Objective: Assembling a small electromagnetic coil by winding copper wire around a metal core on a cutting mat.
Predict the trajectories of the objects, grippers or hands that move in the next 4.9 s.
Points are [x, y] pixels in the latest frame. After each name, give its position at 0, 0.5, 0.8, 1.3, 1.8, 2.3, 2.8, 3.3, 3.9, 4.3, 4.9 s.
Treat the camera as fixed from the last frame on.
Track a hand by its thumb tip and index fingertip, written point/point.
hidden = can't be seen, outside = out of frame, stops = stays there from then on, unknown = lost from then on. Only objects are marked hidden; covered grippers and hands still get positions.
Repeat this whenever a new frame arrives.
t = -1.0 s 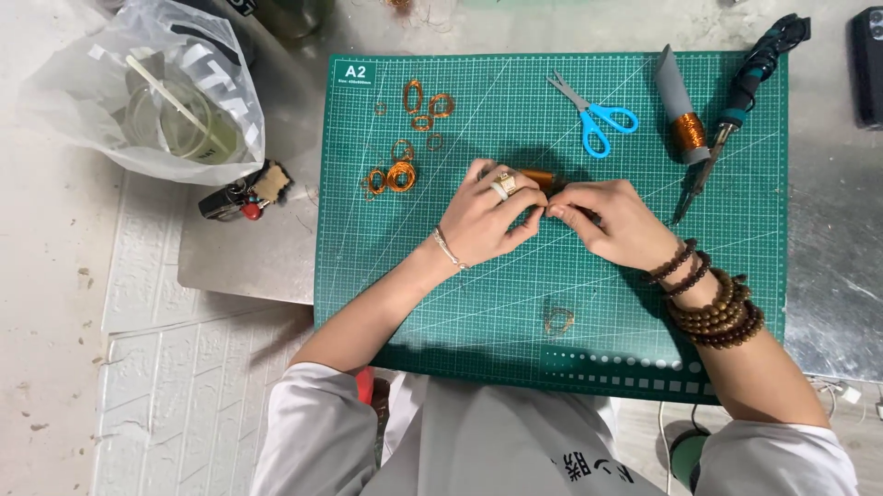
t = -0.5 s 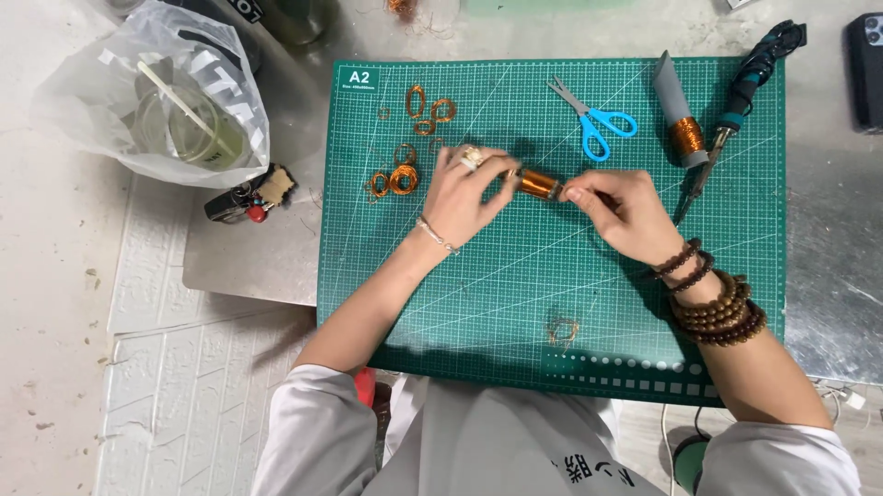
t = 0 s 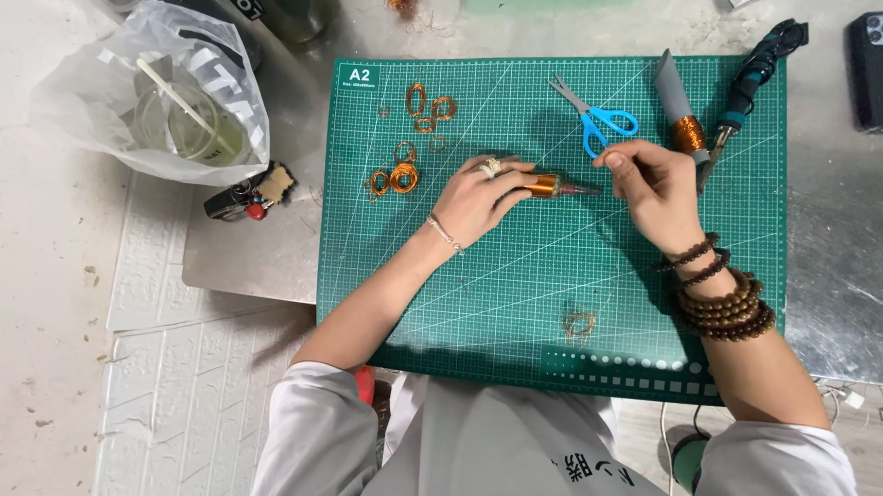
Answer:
loose tangle of thin copper wire: [579, 324] [581, 324] [581, 322] [585, 321] [587, 326] [588, 326] [596, 316] [599, 322] [598, 318] [598, 318] [603, 325]
left hand: [531, 193]/[534, 185] [528, 197]/[534, 179] [527, 204]/[534, 187] [521, 198]/[530, 185] [519, 204]/[528, 199] [543, 203]/[548, 185] [531, 197]/[536, 196] [531, 200]/[533, 172] [528, 207]/[531, 190] stops
right hand: [611, 157]/[596, 166] [625, 138]/[610, 151] [641, 124]/[625, 136] [632, 126]/[618, 134] [635, 139]/[621, 152] [561, 192]/[552, 205] [563, 200]/[553, 198] [587, 176]/[581, 175] [587, 184]/[585, 182] [586, 190]/[583, 191] [575, 190]/[572, 189]

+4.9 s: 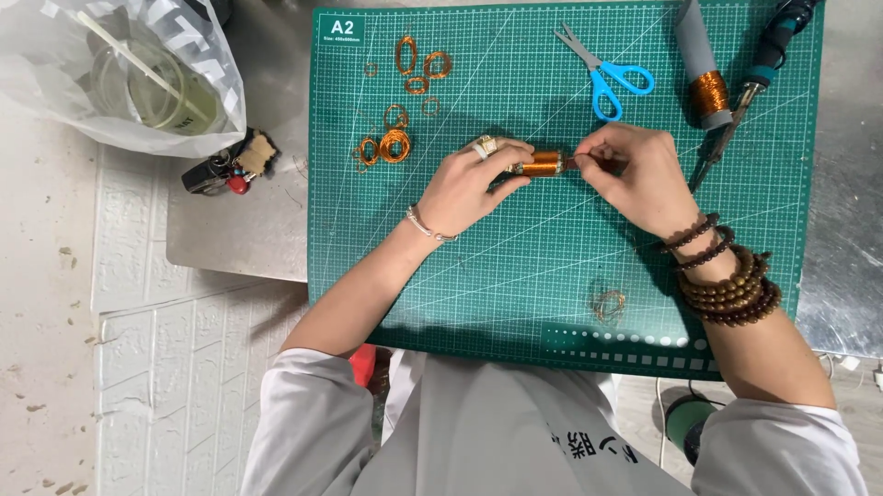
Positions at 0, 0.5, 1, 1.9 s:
left hand: [528, 183]/[529, 165] [538, 180]/[544, 146] [560, 168]/[554, 146] [551, 175]/[553, 150]

